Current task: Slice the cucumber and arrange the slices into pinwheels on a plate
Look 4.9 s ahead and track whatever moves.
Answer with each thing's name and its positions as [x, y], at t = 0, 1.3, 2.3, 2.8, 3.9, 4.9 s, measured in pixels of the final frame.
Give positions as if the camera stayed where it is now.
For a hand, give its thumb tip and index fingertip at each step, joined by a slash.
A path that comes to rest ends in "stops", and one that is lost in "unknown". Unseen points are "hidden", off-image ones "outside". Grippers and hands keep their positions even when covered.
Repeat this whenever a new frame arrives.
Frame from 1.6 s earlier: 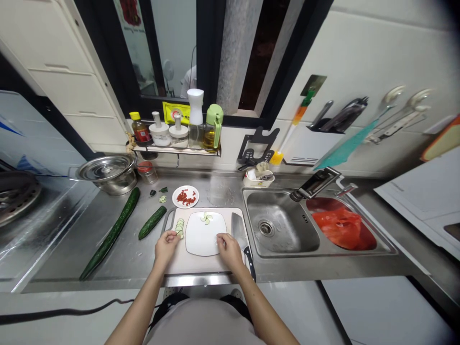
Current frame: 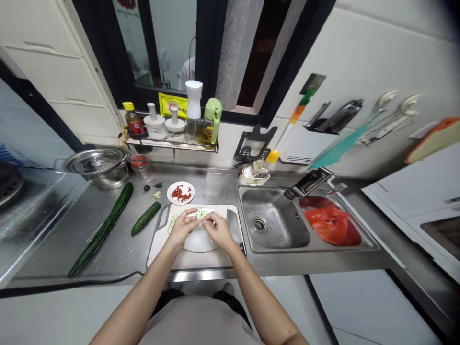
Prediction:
thin cucumber slice: [201, 217] [213, 227] [217, 229] [216, 230] [216, 228] [214, 222]
left hand: [201, 219]/[198, 209] [213, 227]/[212, 223] [213, 227]/[216, 226] [213, 227]/[214, 225] [213, 226]/[214, 223] [193, 233]/[195, 229]
right hand: [205, 221]/[203, 223] [216, 230]/[214, 232] [217, 234]/[215, 232] [217, 234]/[215, 231] [217, 233]/[214, 231] [217, 229]/[214, 227]

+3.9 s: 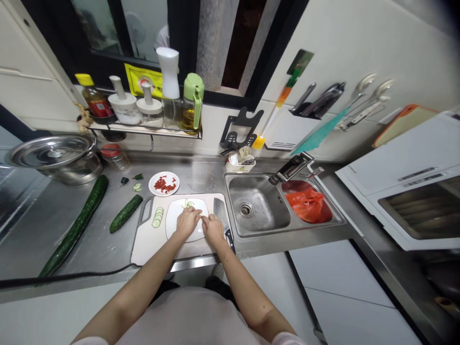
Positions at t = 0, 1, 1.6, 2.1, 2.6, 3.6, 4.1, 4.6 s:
thin cucumber slice: [156, 223] [156, 223] [156, 223] [158, 222] [176, 221] [176, 223] [176, 219] [182, 220]
left hand: [200, 215]/[201, 212] [179, 225]/[181, 220] [156, 223]/[152, 220] [159, 220]/[155, 219] [175, 219]/[170, 215] [176, 220]/[174, 213] [178, 219]/[175, 211] [182, 220]/[179, 215]
right hand: [204, 222]/[202, 219] [205, 218]/[202, 216] [205, 215]/[202, 212] [203, 219]/[199, 217] [181, 217]/[179, 213] [181, 221]/[179, 223] [181, 221]/[180, 224] [185, 222]/[184, 224]

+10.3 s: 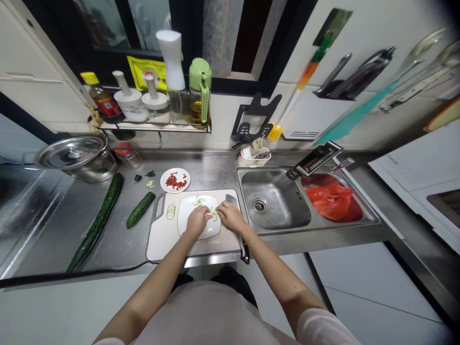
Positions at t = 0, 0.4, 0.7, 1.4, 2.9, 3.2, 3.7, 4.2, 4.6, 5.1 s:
thin cucumber slice: [170, 215] [170, 215] [170, 215] [170, 215] [173, 215] [183, 215] [191, 214] stops
left hand: [210, 215]/[209, 214] [204, 212]/[204, 213] [194, 219]/[195, 221] [167, 224]/[168, 223] [173, 213]/[169, 213] [183, 213]/[180, 210] [185, 213]/[185, 210] [191, 215]/[188, 204] stops
right hand: [219, 211]/[215, 211] [227, 209]/[223, 207] [225, 212]/[222, 211] [222, 225]/[217, 222] [219, 229]/[215, 225] [201, 217]/[198, 213] [196, 213]/[191, 214] [197, 217]/[190, 216] [195, 220]/[191, 218] [196, 219]/[194, 221]

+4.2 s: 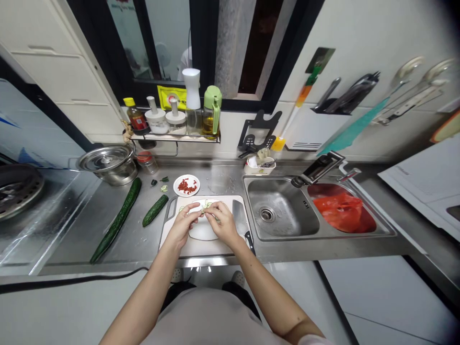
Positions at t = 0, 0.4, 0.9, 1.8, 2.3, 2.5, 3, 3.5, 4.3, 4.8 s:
thin cucumber slice: [203, 211] [203, 209] [204, 210] [208, 226] [207, 230] [206, 231] stops
left hand: [203, 211]/[200, 204] [203, 211]/[199, 203] [204, 212]/[199, 203] [209, 224]/[206, 218] [204, 229]/[205, 225] stops
right hand: [208, 213]/[202, 212] [206, 216]/[202, 214] [207, 215]/[205, 217] [210, 225]/[209, 228] [211, 231]/[209, 234] [209, 230]/[209, 234] [208, 232]/[207, 232] stops

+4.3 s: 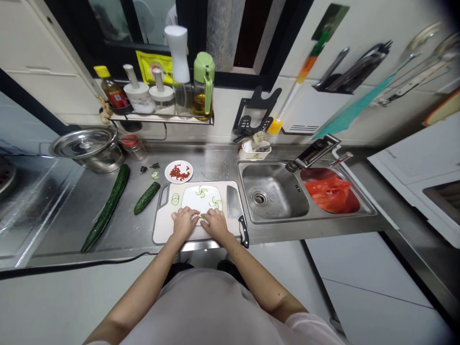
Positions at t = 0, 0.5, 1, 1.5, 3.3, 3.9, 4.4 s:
thin cucumber slice: [175, 201] [175, 201] [175, 201] [175, 201] [177, 201] [195, 199] [193, 200]
left hand: [198, 215]/[199, 214] [198, 216]/[199, 214] [199, 215]/[199, 214] [196, 215]/[198, 212] [179, 199]/[176, 199] [195, 199]/[192, 196] [191, 195]/[193, 192]
right hand: [201, 220]/[201, 216] [201, 220]/[203, 219] [201, 220]/[203, 220] [202, 219]/[204, 218] [216, 210]/[213, 209] [197, 198]/[197, 200] [197, 199]/[194, 201]

